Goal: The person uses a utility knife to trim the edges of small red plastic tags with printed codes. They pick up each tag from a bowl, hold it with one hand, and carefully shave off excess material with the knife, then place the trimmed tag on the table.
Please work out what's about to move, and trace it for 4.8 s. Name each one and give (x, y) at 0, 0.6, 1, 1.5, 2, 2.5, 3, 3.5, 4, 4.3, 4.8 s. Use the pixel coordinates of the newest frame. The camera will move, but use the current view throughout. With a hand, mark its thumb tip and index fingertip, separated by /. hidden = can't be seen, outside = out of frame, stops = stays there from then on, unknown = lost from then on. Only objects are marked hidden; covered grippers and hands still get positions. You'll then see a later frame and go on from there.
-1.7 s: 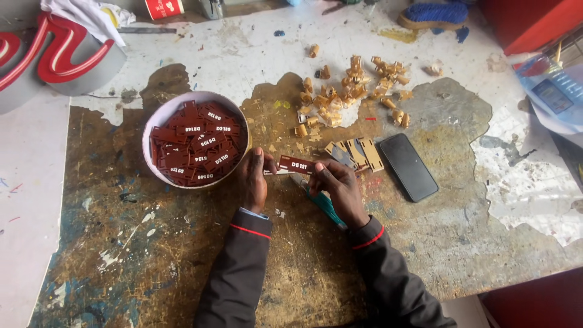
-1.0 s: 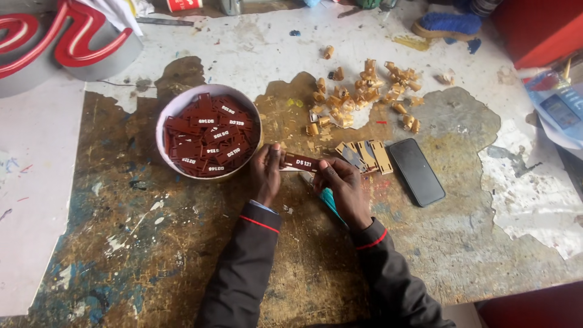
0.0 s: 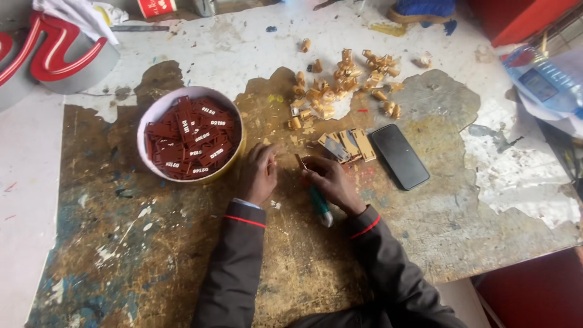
left hand: (274, 166)/(280, 148) (280, 158)/(283, 159) stops
right hand: (305, 171)/(298, 161) (286, 162)/(288, 172) (287, 165)/(283, 167) (286, 164)/(282, 166) (287, 165)/(282, 165) (286, 164)/(282, 167) stops

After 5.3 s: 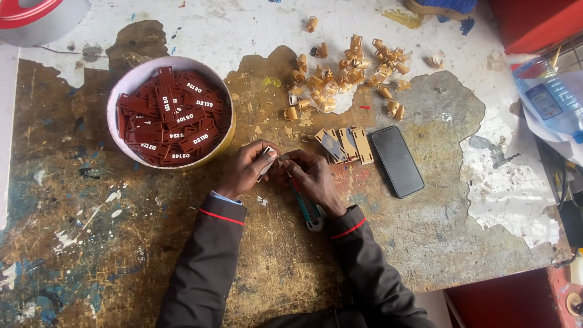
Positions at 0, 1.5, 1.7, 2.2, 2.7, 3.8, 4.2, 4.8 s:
red tag printed D5 119: (267, 160) (275, 163) (275, 164) (272, 165) (271, 163) (264, 151) (258, 147) (265, 143)
teal utility knife: (306, 202) (312, 214) (313, 215) (313, 220) (313, 223) (303, 208) (304, 200) (304, 200)
tan strip of backing paper: hidden hidden hidden (270, 168) (268, 175) (291, 167) (290, 160) (290, 151)
left hand: (275, 153)/(280, 151) (279, 152)/(294, 153) (280, 153)/(295, 154) (276, 153)/(290, 153) (276, 147)/(288, 147) (280, 153)/(281, 140) stops
right hand: (283, 161)/(278, 162) (280, 167)/(283, 173) (279, 173)/(284, 179) (274, 182)/(282, 185) (273, 189)/(280, 193) (289, 158)/(290, 168) (282, 167)/(291, 132) (308, 150)/(325, 116)

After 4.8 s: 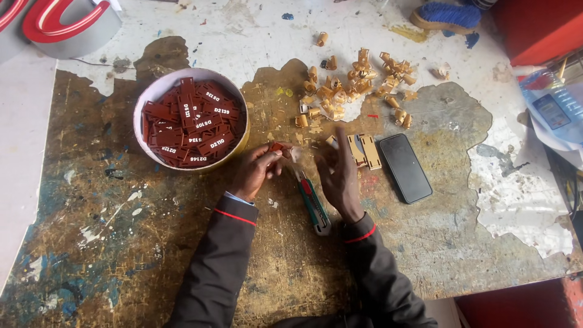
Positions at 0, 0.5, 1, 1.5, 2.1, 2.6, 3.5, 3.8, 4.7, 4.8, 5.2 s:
red tag printed D5 119: (277, 150) (293, 165) (289, 164) (271, 156) (263, 153) (266, 152) (297, 164) (298, 165) (287, 151) (289, 152) (296, 154)
teal utility knife: (312, 200) (312, 200) (312, 200) (312, 200) (312, 192) (315, 189) (319, 186) (328, 181) (318, 190) (317, 192) (315, 195)
tan strip of backing paper: (300, 158) (300, 150) (302, 155) (284, 125) stops
left hand: (282, 153)/(291, 146) (300, 179)/(312, 153) (298, 172)/(307, 156) (271, 142)/(281, 139) (264, 137)/(272, 137) (267, 138)/(272, 131) (246, 135)/(270, 142) (296, 156)/(297, 150) (288, 153)/(288, 142) (288, 153)/(289, 143) (292, 153)/(292, 145)
right hand: (318, 157)/(334, 125) (296, 168)/(300, 164) (319, 157)/(314, 158) (313, 160)/(320, 133) (297, 187)/(300, 167) (303, 168)/(307, 165) (299, 171)/(316, 162) (305, 170)/(320, 155) (306, 166)/(302, 172) (305, 169)/(298, 181) (303, 170)/(296, 184)

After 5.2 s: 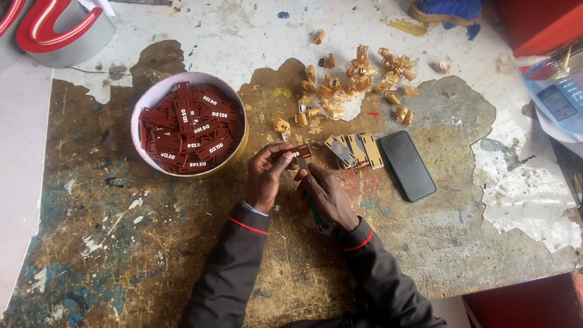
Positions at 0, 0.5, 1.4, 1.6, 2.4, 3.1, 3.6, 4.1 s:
red tag printed D5 119: (294, 155) (294, 156) (296, 157) (296, 157) (286, 148) (272, 145) (291, 153) (292, 157)
left hand: (290, 154)/(289, 146) (291, 155)/(287, 151) (292, 156)/(288, 153) (293, 157)/(288, 154) (288, 156)/(280, 143) (287, 156)/(270, 138) (294, 161)/(290, 144) (294, 160)/(293, 147)

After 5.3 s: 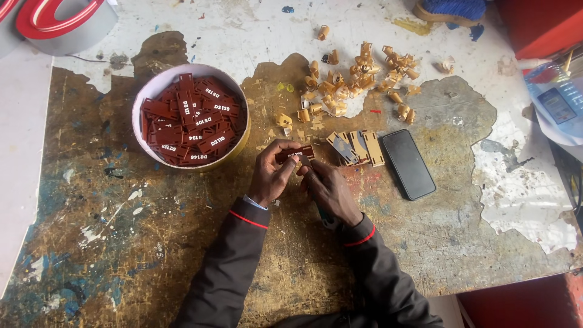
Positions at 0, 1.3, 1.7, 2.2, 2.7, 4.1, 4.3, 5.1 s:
red tag printed D5 119: (296, 154) (296, 155) (296, 155) (296, 155) (296, 156) (275, 145) (285, 142) (299, 151)
left hand: (296, 156)/(298, 146) (296, 156)/(298, 149) (296, 155)/(298, 148) (296, 157)/(299, 149) (296, 157)/(298, 151) (280, 147)/(275, 136) (287, 149)/(282, 130) (297, 160)/(302, 143)

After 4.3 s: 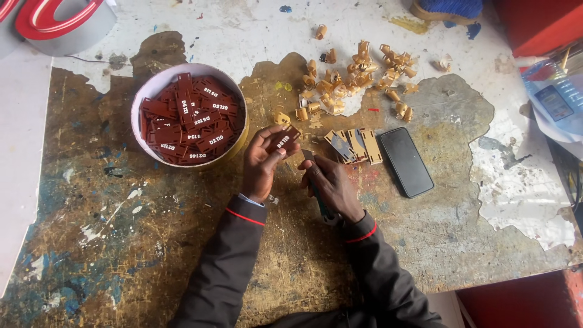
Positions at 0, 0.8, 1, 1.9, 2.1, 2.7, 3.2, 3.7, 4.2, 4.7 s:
red tag printed D5 119: (283, 140) (297, 149) (299, 150) stops
left hand: (286, 147)/(281, 128) (296, 158)/(300, 141) stops
right hand: (306, 161)/(300, 174) (301, 162)/(300, 180) (301, 161)/(299, 182) (302, 161)/(301, 182) (301, 163)/(301, 182) (302, 164)/(302, 182) (301, 166)/(302, 183) (301, 168)/(302, 187) (303, 166)/(302, 183) (303, 166)/(301, 181)

